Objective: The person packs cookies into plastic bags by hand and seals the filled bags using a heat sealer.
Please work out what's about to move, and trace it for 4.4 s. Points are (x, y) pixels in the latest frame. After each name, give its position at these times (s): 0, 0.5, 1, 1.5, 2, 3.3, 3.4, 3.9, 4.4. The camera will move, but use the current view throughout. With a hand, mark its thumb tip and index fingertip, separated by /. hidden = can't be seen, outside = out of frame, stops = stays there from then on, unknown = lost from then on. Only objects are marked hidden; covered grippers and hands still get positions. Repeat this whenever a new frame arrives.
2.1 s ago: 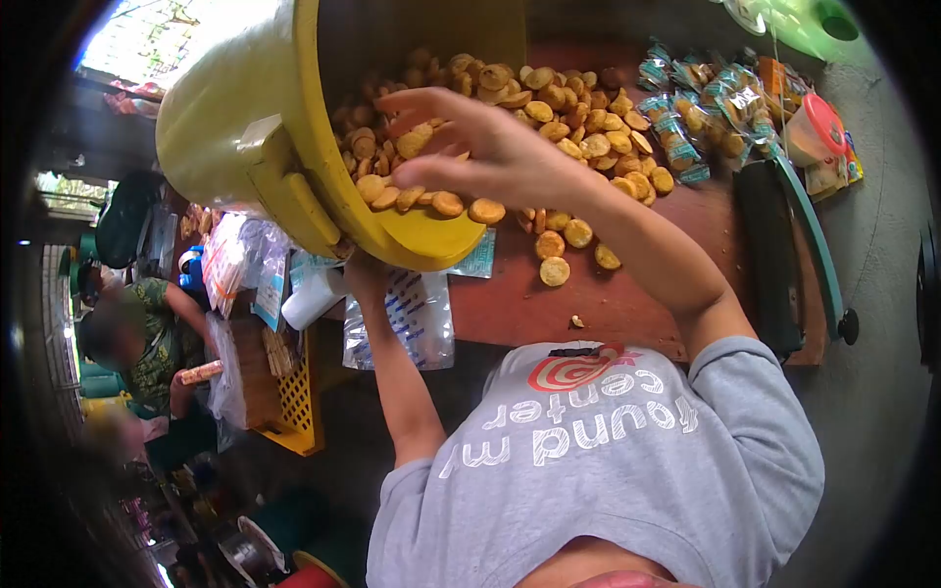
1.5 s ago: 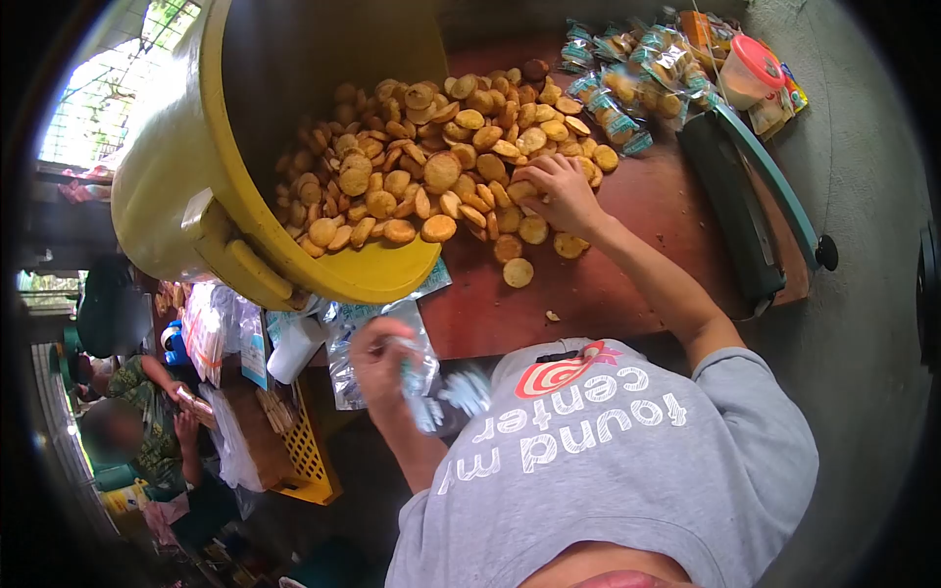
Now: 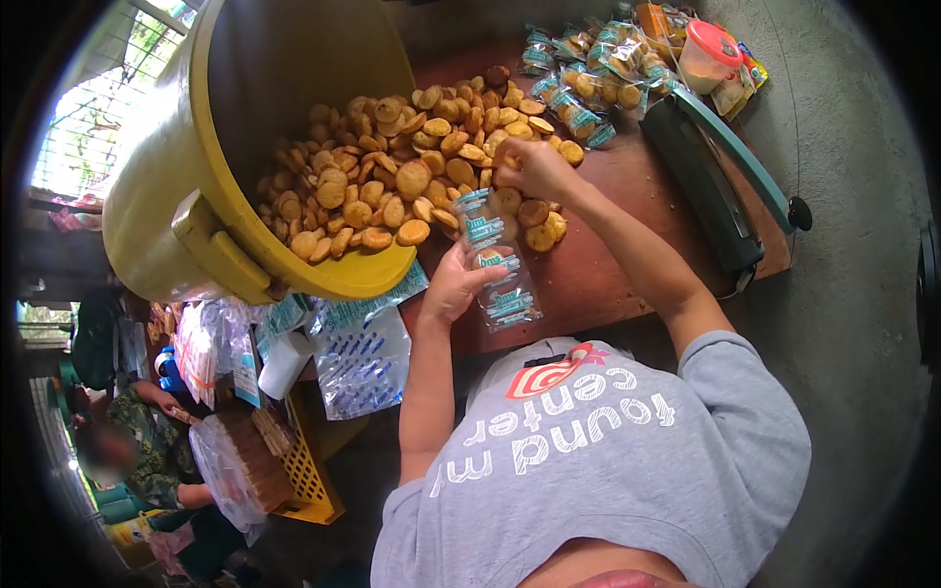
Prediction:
clear plastic bag with teal print: (497, 260) (505, 266) (491, 260) (501, 248) (489, 247) (505, 254) (505, 253) (508, 246) (511, 243)
left hand: (504, 270)/(495, 233) (516, 261)/(514, 230) (503, 262)/(507, 240) (522, 274)/(513, 232) (512, 256)/(507, 228) (529, 250)/(525, 221) (528, 248)/(526, 221) (529, 252)/(525, 225) (537, 247)/(530, 222)
right hand: (499, 171)/(504, 159) (500, 207)/(492, 200) (491, 193)/(494, 185) (509, 150)/(506, 148) (518, 188)/(519, 172) (494, 190)/(496, 186) (496, 178)/(494, 179) (520, 142)/(516, 142) (506, 207)/(508, 206)

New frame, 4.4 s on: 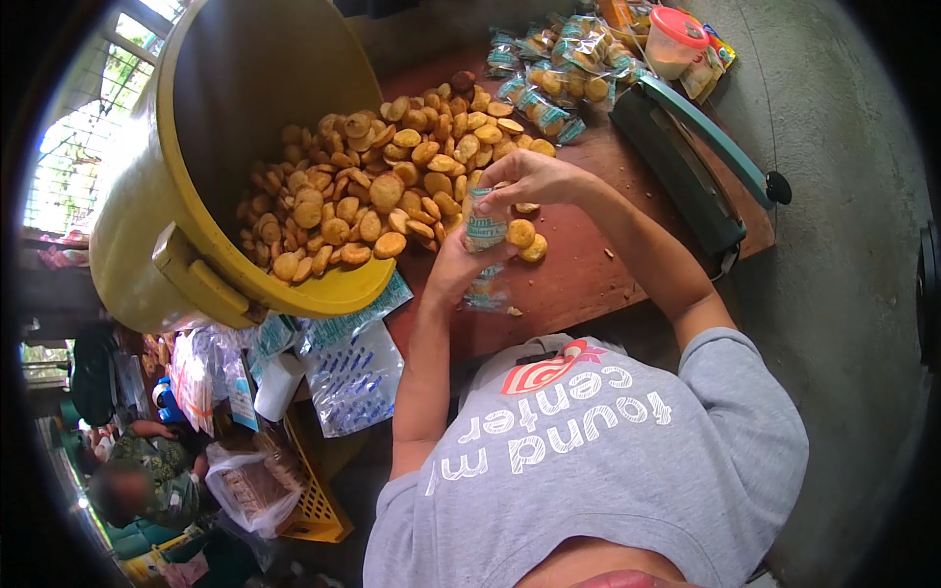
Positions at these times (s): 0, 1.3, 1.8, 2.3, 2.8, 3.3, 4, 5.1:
clear plastic bag with teal print: (487, 247) (502, 227) (544, 215) (655, 196) (675, 187) (673, 188) (649, 182) hidden
left hand: (512, 249)/(504, 224) (527, 243)/(514, 216) (554, 188)/(560, 197) (671, 190)/(664, 192) (704, 168)/(690, 187) (676, 193)/(663, 197) (636, 208)/(629, 190) (333, 333)/(331, 344)
right hand: (478, 212)/(481, 210) (527, 158)/(521, 141) (549, 173)/(543, 166) (770, 143)/(779, 136) (750, 176)/(750, 171) (754, 185)/(749, 174) (664, 162)/(676, 126) (470, 279)/(451, 255)

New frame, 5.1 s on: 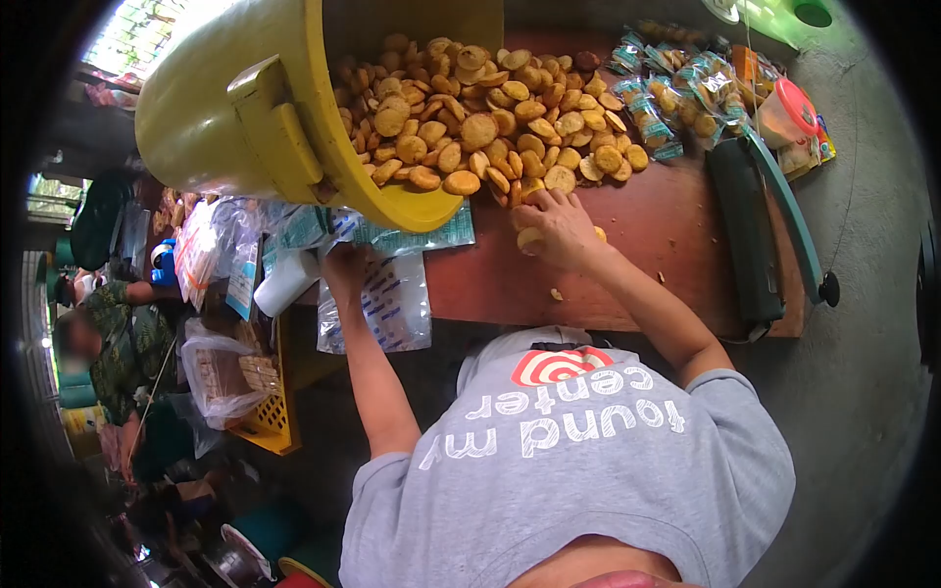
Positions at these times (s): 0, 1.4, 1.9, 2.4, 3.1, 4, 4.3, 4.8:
clear plastic bag with teal print: hidden (548, 255) (562, 255) (536, 250) (537, 257) (511, 246) (510, 245) (521, 248)
round golden cookie: (531, 240) (576, 200) hidden hidden hidden hidden hidden hidden
left hand: (366, 248)/(359, 259) (559, 215)/(561, 213) (565, 213)/(574, 216) (550, 237)/(553, 219) (552, 241)/(555, 227) (534, 249)/(523, 224) (535, 253)/(524, 222) (546, 246)/(543, 216)
right hand: (529, 247)/(520, 217) (580, 184)/(575, 174) (563, 219)/(565, 210) (570, 169)/(569, 157) (545, 196)/(547, 189) (535, 196)/(526, 176) (535, 192)/(526, 172) (537, 193)/(525, 183)

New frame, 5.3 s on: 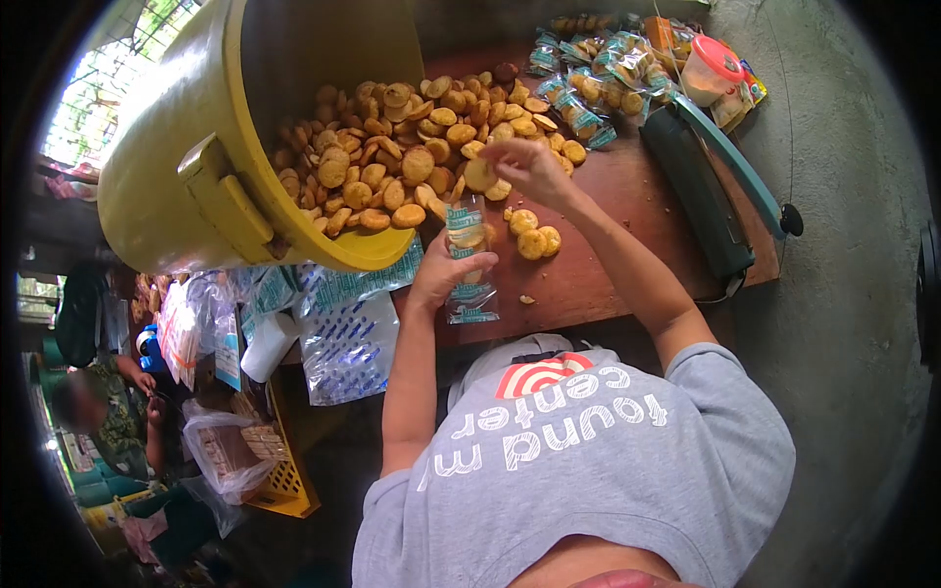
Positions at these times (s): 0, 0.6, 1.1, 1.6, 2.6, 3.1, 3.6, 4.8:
clear plastic bag with teal print: (469, 260) (479, 259) (489, 254) (522, 236) (699, 209) (696, 209) (697, 210) (536, 47)
left hand: (493, 260)/(483, 237) (485, 232)/(491, 228) (512, 253)/(505, 232) (540, 212)/(542, 211) (734, 197)/(721, 208) (712, 204)/(697, 213) (705, 213)/(689, 211) (335, 291)/(320, 292)
right hand: (494, 175)/(483, 167) (476, 202)/(473, 198) (521, 168)/(519, 164) (525, 193)/(527, 189) (785, 169)/(795, 163) (766, 212)/(765, 202) (770, 212)/(771, 201) (545, 109)/(542, 88)

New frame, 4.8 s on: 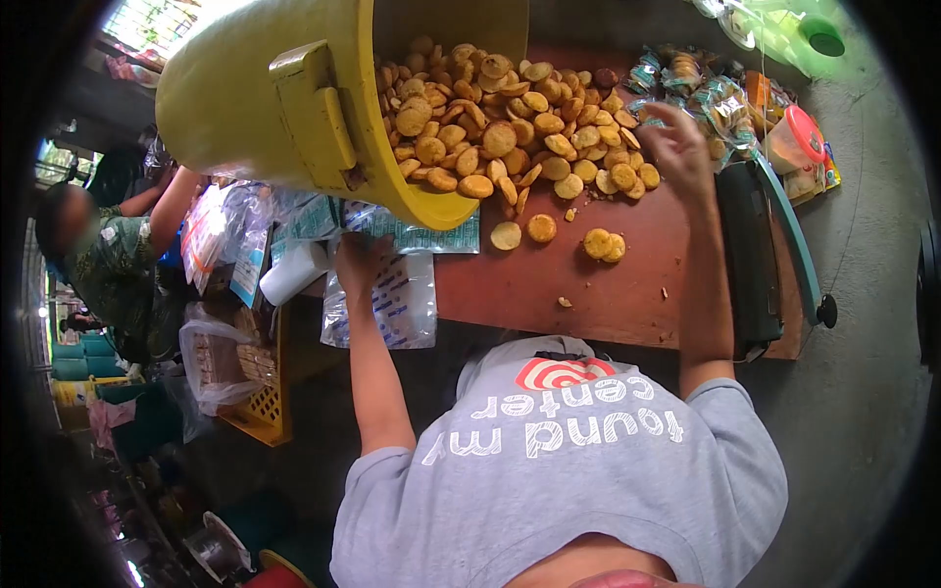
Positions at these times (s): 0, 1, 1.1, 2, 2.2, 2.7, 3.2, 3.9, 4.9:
clear plastic bag with teal print: hidden (520, 296) (537, 287) (526, 262) (526, 262) (528, 262) (523, 249) (528, 236) (550, 235)
round golden cookie: (506, 235) (560, 188) (559, 200) hidden hidden hidden hidden hidden hidden
left hand: (379, 237)/(363, 234) (523, 240)/(523, 236) (542, 229)/(542, 226) (540, 249)/(541, 236) (536, 251)/(539, 235) (546, 253)/(548, 229) (541, 259)/(544, 229) (554, 252)/(549, 217) (570, 260)/(573, 219)
right hand: (643, 129)/(645, 108) (566, 190)/(559, 169) (568, 192)/(561, 175) (545, 173)/(550, 172) (541, 166)/(543, 157) (542, 213)/(533, 200) (568, 198)/(572, 173) (566, 193)/(562, 185) (601, 165)/(594, 146)

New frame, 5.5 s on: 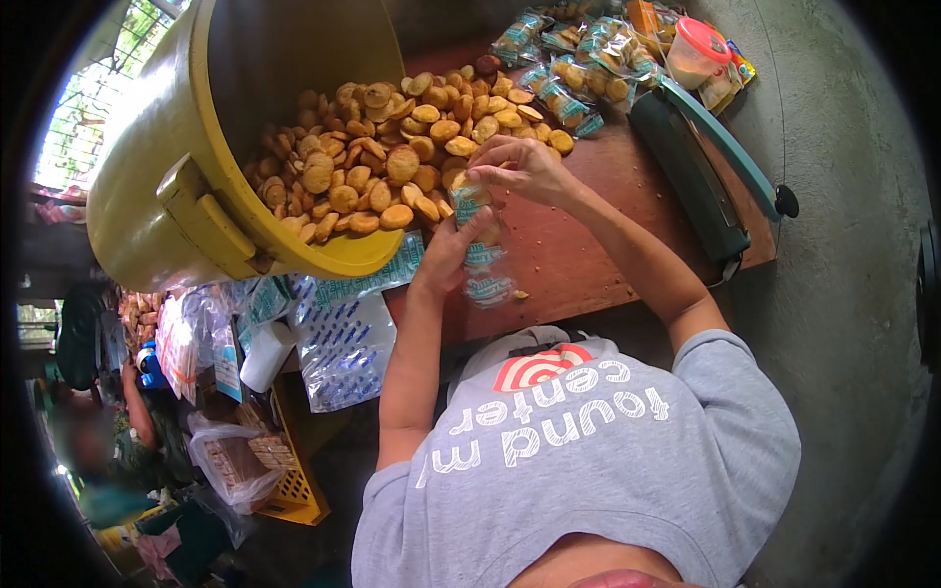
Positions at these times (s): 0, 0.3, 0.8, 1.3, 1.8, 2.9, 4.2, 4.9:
clear plastic bag with teal print: (479, 244) (490, 247) (531, 232) (629, 202) (698, 194) (688, 196) (543, 28) (543, 28)
clear plastic bag with teal print: hidden hidden hidden hidden hidden hidden (365, 277) (343, 300)
left hand: (487, 211)/(494, 208) (488, 200)/(499, 199) (538, 185)/(545, 189) (645, 195)/(640, 200) (728, 181)/(712, 200) (678, 192)/(671, 198) (328, 299)/(303, 302) (291, 312)/(273, 298)
right hand: (475, 183)/(471, 173) (479, 189)/(478, 183) (526, 167)/(524, 169) (717, 150)/(728, 130) (789, 141)/(791, 137) (764, 198)/(762, 187) (516, 132)/(517, 102) (453, 257)/(436, 249)

